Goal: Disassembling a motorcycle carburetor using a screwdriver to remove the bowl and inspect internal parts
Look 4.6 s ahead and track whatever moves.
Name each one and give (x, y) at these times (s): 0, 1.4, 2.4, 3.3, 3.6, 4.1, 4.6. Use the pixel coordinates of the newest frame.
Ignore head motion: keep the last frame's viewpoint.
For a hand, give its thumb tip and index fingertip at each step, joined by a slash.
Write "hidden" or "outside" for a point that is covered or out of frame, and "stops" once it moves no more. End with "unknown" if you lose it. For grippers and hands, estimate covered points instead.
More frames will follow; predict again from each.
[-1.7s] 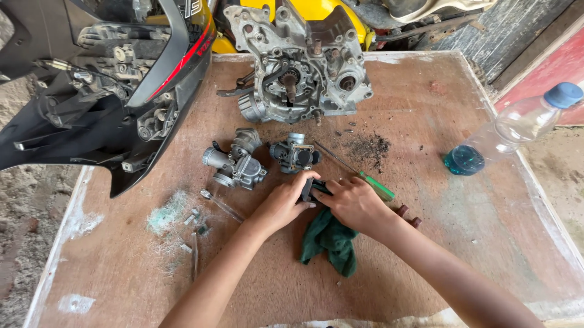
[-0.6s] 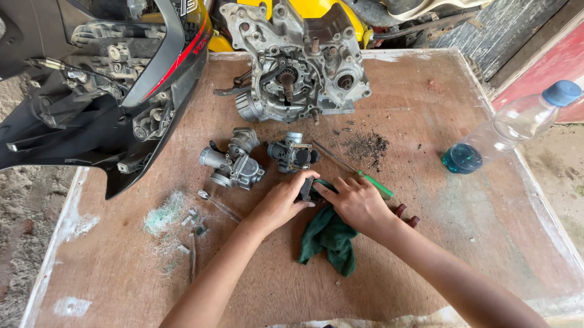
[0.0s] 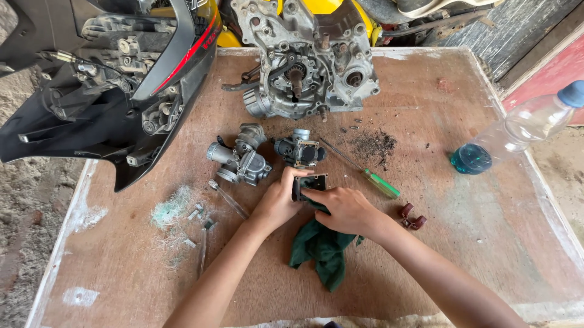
right hand: (321, 214)/(305, 191) (323, 219)/(312, 196) (326, 210)/(320, 196) (324, 212)/(323, 200) (313, 217)/(305, 198) (332, 209)/(328, 192) (330, 206)/(328, 195)

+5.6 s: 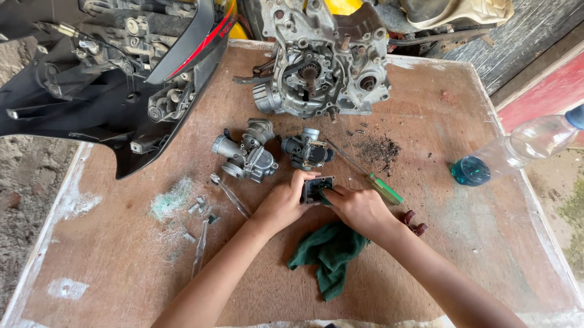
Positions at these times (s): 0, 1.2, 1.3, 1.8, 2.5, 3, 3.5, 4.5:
right hand: (333, 207)/(329, 198) (324, 213)/(320, 201) (325, 213)/(324, 201) (316, 215)/(312, 201) (325, 219)/(322, 205) (327, 221)/(321, 207) (325, 223)/(315, 203) (322, 214)/(319, 198)

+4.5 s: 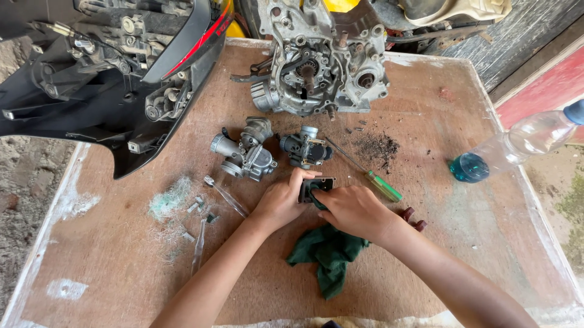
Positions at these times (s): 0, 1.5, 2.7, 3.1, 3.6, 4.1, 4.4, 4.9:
dark green cloth: (328, 251) (329, 252) (334, 250) (334, 249) (338, 240) stops
right hand: (321, 212)/(317, 196) (329, 211)/(328, 193) (326, 188)/(334, 173) (330, 189)/(331, 175) (336, 175)/(339, 171) (331, 183)/(332, 179) (338, 173)/(335, 176) (333, 190)/(328, 178)

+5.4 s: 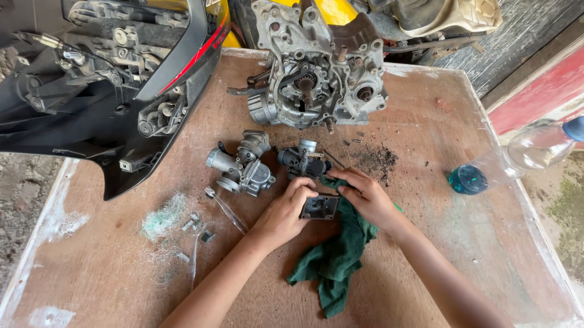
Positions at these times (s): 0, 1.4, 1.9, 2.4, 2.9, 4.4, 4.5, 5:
left hand: (309, 213)/(312, 196) (311, 205)/(310, 197) (310, 203)/(310, 195) (311, 205)/(312, 194) (314, 213)/(321, 184) (332, 216)/(323, 185) (331, 217)/(323, 185) (331, 218)/(323, 190)
right hand: (339, 188)/(328, 174) (333, 191)/(322, 188) (336, 192)/(326, 188) (340, 191)/(331, 188) (336, 192)/(325, 182) (337, 202)/(330, 200) (337, 208)/(329, 206) (333, 191)/(324, 184)

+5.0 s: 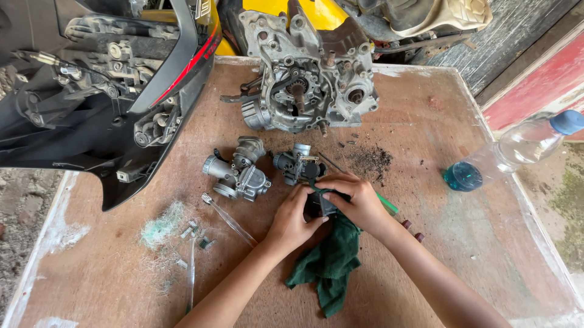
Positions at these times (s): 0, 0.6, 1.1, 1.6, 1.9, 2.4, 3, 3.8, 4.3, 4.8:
gray metal carburetor float bowl: (320, 205) (315, 203) (311, 202) (319, 199) (307, 192) (311, 131) stops
dark green cloth: (330, 258) (328, 257) (330, 257) (332, 256) (335, 242) (336, 210) (329, 184) (322, 192) stops
left hand: (326, 220)/(317, 192) (326, 220)/(311, 192) (321, 219)/(305, 191) (329, 214)/(315, 186) (285, 167)/(320, 164) (291, 107)/(317, 107) (297, 102)/(315, 111) stops
right hand: (327, 193)/(317, 186) (327, 205)/(322, 198) (324, 195)/(317, 196) (326, 188)/(321, 186) (356, 163)/(349, 161) (361, 143)/(354, 142) (328, 118)/(326, 112) (310, 147)/(329, 124) (309, 144)/(320, 109) (310, 147)/(317, 115)

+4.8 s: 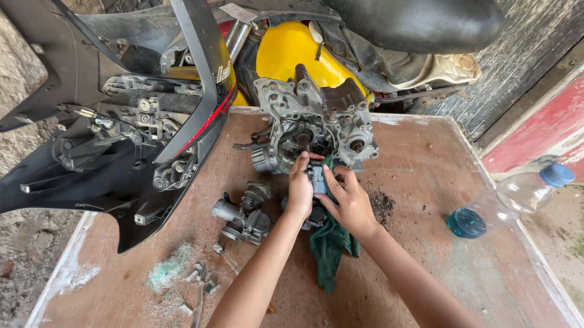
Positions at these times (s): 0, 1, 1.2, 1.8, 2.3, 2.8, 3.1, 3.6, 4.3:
gray metal carburetor float bowl: (318, 179) (314, 176) (310, 176) (318, 184) (320, 190) (315, 197) (326, 197) (320, 193) (335, 196)
dark green cloth: (330, 240) (327, 238) (335, 221) (331, 237) (330, 254) (327, 264) (330, 246) (332, 245) (337, 251)
left hand: (308, 154)/(324, 159) (303, 154)/(321, 159) (295, 151)/(314, 157) (303, 164)/(323, 166) (297, 174)/(321, 175) (297, 172)/(315, 176) (305, 176)/(332, 178) (296, 169)/(322, 170) (352, 185)/(335, 174)
right hand: (318, 193)/(324, 164) (324, 197)/(328, 178) (357, 181)/(348, 176) (343, 183)/(336, 157) (336, 187)/(332, 165) (334, 199)/(326, 175) (347, 177)/(336, 167) (344, 178)/(332, 179) (357, 172)/(346, 187)

